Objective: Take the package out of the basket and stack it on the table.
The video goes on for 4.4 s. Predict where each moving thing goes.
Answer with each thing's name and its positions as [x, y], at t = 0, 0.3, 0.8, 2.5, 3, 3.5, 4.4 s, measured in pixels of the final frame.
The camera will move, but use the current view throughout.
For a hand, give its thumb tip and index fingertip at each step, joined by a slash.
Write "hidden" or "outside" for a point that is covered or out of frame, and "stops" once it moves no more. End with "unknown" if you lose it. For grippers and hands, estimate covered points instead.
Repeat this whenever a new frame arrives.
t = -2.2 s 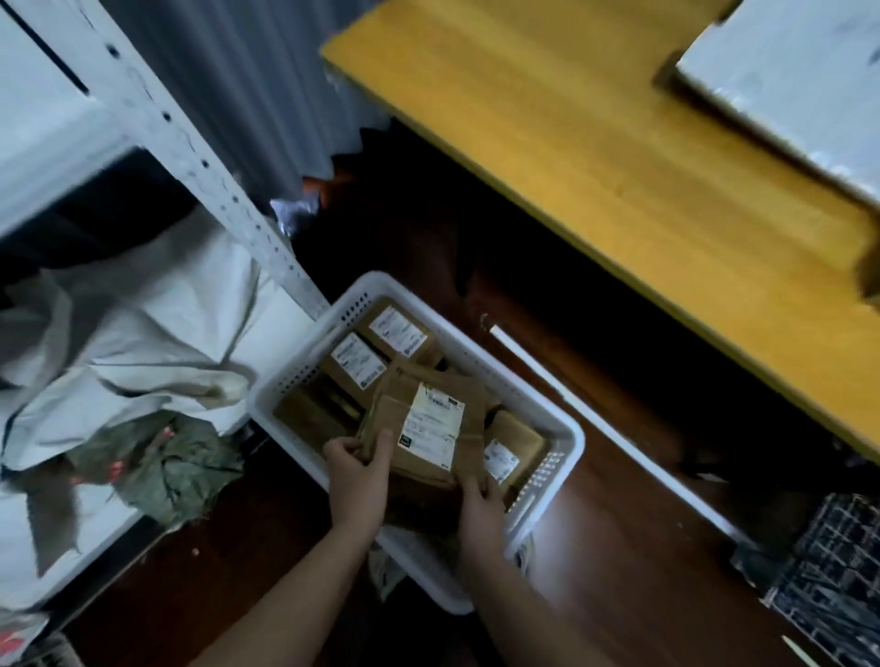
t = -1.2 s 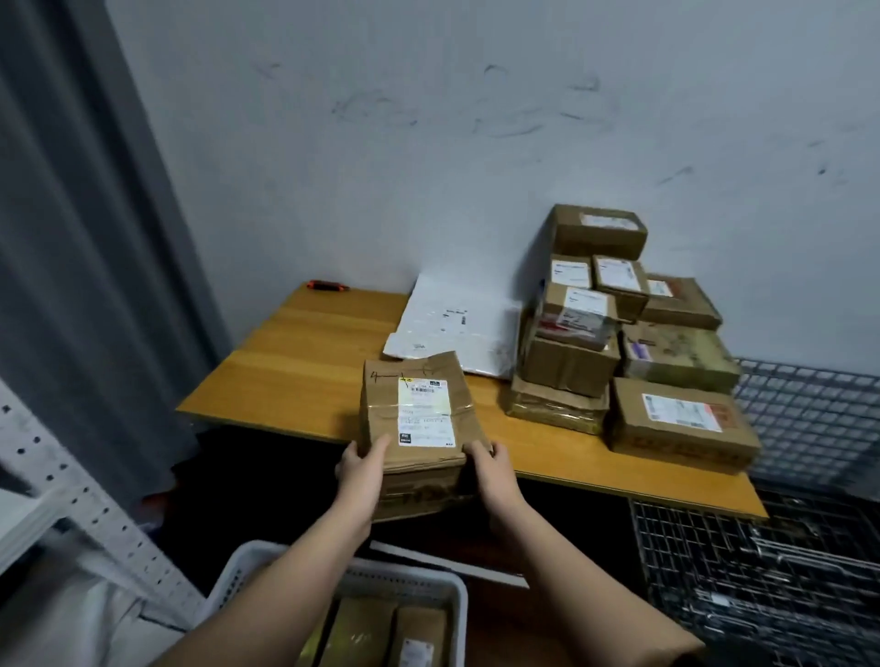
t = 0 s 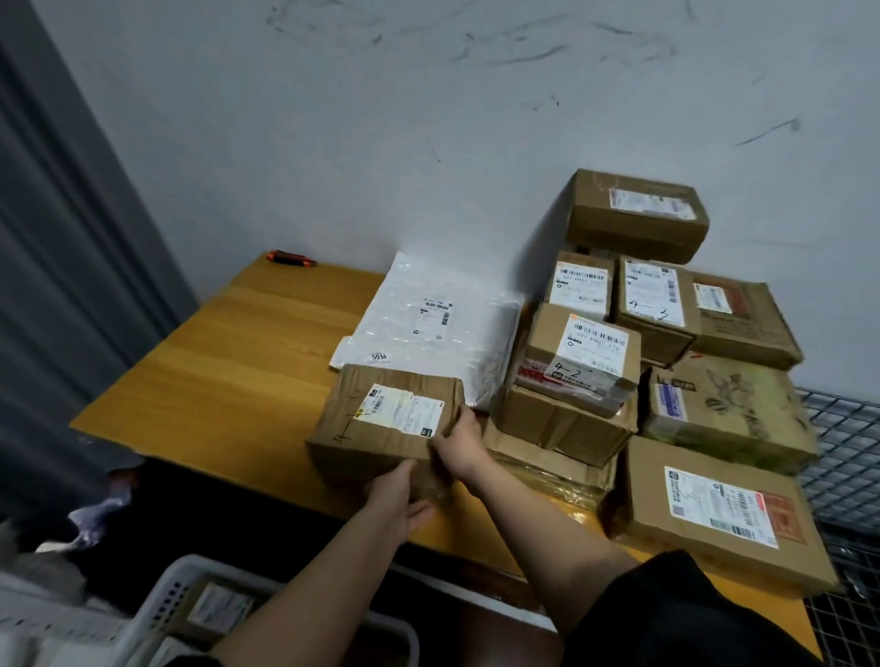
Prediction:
left hand: [423, 454]/[410, 470] [428, 444]/[427, 463] [352, 416]/[305, 408] unknown
right hand: [429, 432]/[455, 403] [446, 450]/[463, 431] [438, 450]/[458, 452] unknown

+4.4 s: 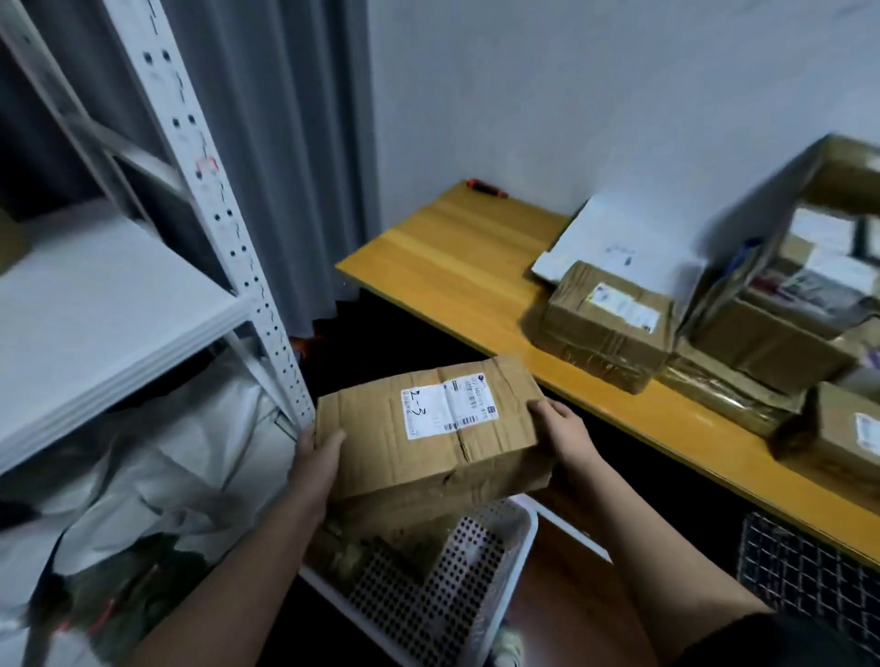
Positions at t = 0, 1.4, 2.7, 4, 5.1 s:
large cardboard box marked 2-3: [433, 443] [756, 418] outside [812, 287] [826, 289]
left hand: [341, 427]/[318, 419] [864, 363]/[812, 377] outside outside outside
right hand: [525, 397]/[531, 402] outside outside outside outside

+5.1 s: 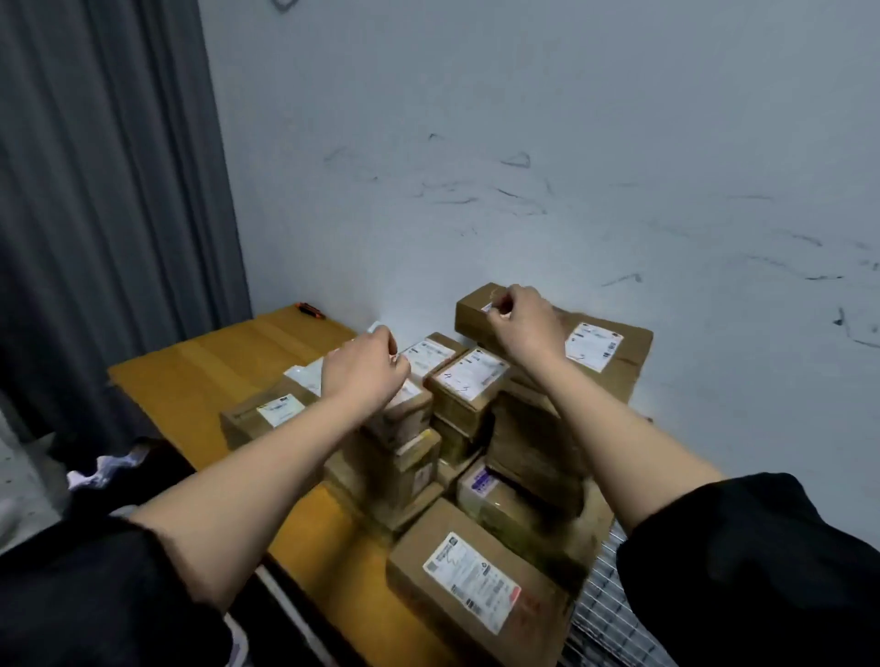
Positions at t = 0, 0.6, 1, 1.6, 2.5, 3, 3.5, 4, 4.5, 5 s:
cardboard box with printed logo and yellow tape: hidden [157, 661] [157, 661] [157, 661] outside outside [91, 637] [160, 519] [310, 538] [391, 556]
left hand: [402, 348]/[391, 347] outside outside [12, 640]/[3, 647] outside outside outside [15, 483]/[24, 475] [146, 492]/[179, 474] [233, 506]/[252, 490]
right hand: [492, 308]/[494, 307] [71, 560]/[99, 540] [9, 642]/[62, 598] [112, 624]/[142, 606] [159, 658]/[199, 628] outside [92, 601]/[117, 602] [92, 508]/[139, 520] [202, 548]/[249, 573] [299, 574]/[340, 603]

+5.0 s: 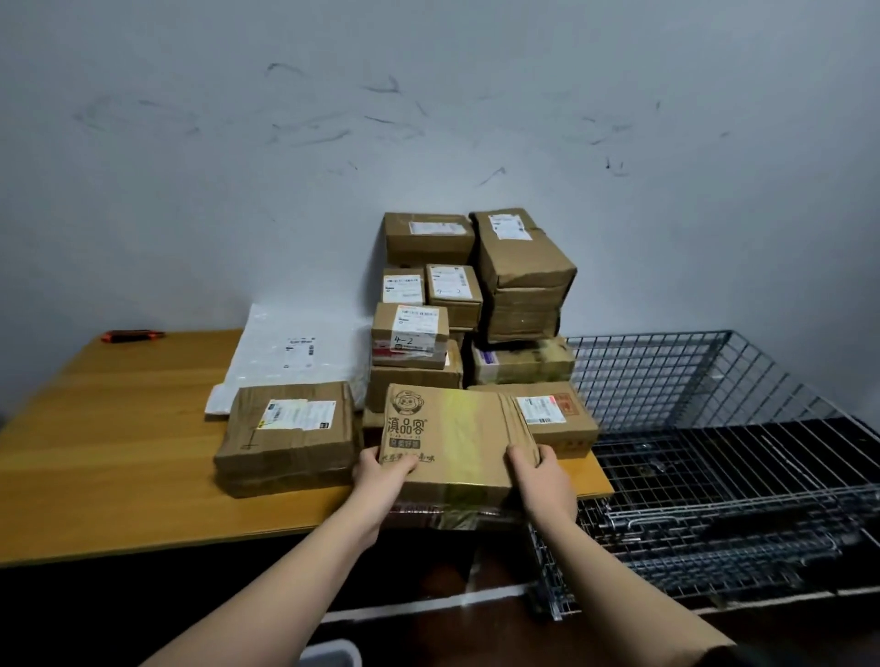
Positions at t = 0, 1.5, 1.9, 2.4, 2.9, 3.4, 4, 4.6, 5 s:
cardboard box with printed logo and yellow tape: [454, 451] [524, 378] stops
small plain cardboard box with a line of print: outside outside outside outside outside outside outside outside [94, 548]
left hand: [420, 452]/[391, 450] [499, 395]/[469, 390] [386, 382]/[380, 391] outside outside outside outside outside [20, 556]/[6, 565]
right hand: [511, 442]/[529, 446] [564, 359]/[582, 353] [463, 327]/[465, 328] [148, 555]/[164, 535] outside outside outside outside [185, 513]/[212, 503]

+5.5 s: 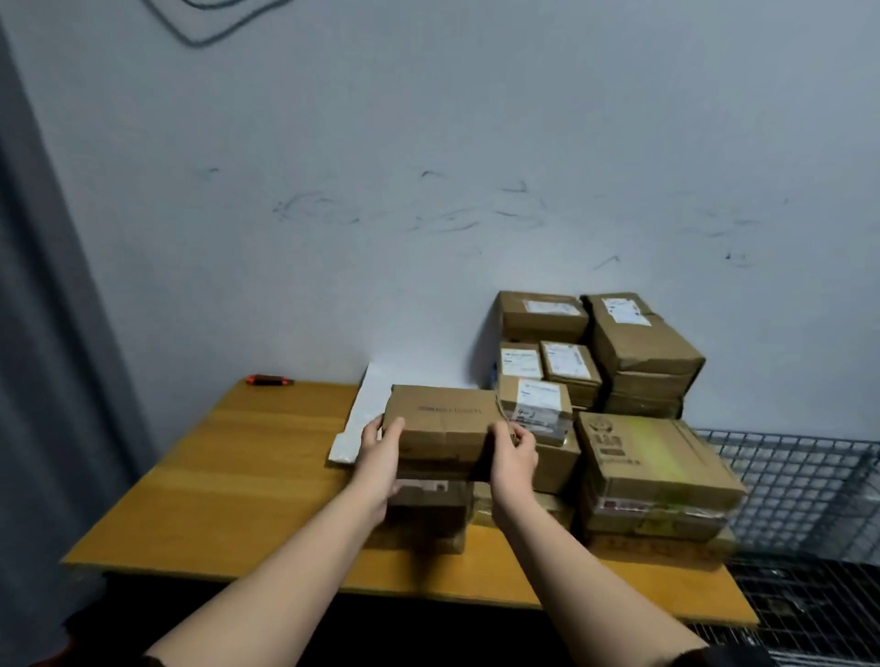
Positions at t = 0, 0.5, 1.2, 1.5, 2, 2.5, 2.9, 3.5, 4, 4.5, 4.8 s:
small plain cardboard box with a line of print: [443, 429] [538, 343] [545, 337] [546, 334] stops
left hand: [398, 415]/[387, 411] [508, 331]/[497, 343] [520, 326]/[513, 335] [525, 325]/[505, 327] [384, 336]/[376, 336] [122, 597]/[104, 593] outside outside outside outside outside
right hand: [494, 420]/[503, 421] [581, 338]/[587, 342] [573, 328]/[591, 328] [573, 320]/[598, 309] [438, 321]/[438, 321] [207, 572]/[222, 555] outside outside outside outside outside

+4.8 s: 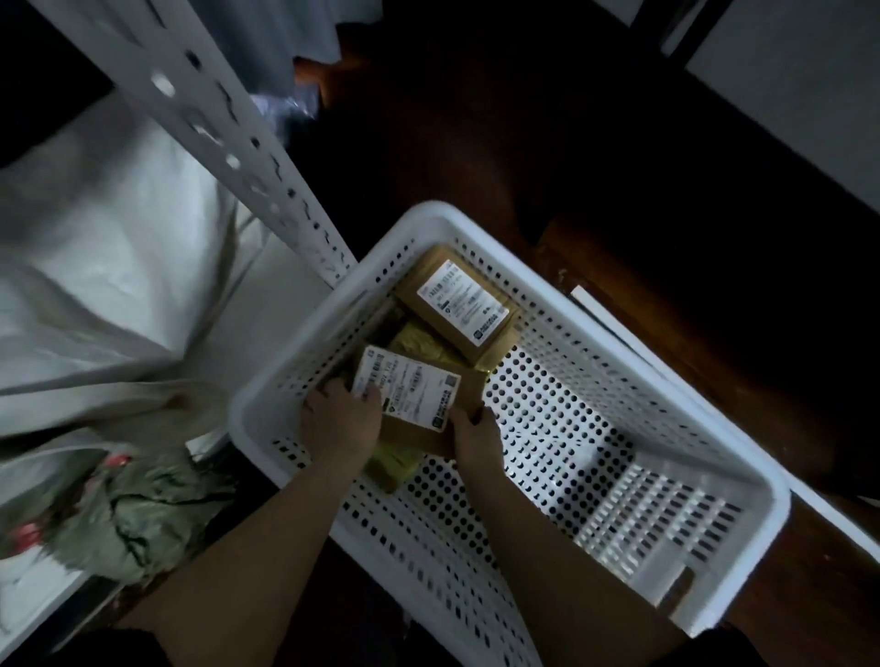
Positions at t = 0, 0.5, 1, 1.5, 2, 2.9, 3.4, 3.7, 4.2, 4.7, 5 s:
small cardboard box with white shipping label: [413, 396] [659, 369] hidden hidden hidden hidden hidden hidden hidden hidden hidden
left hand: [368, 377]/[338, 385] [524, 356]/[406, 305] unknown
right hand: [451, 404]/[459, 407] [830, 359]/[770, 345] unknown

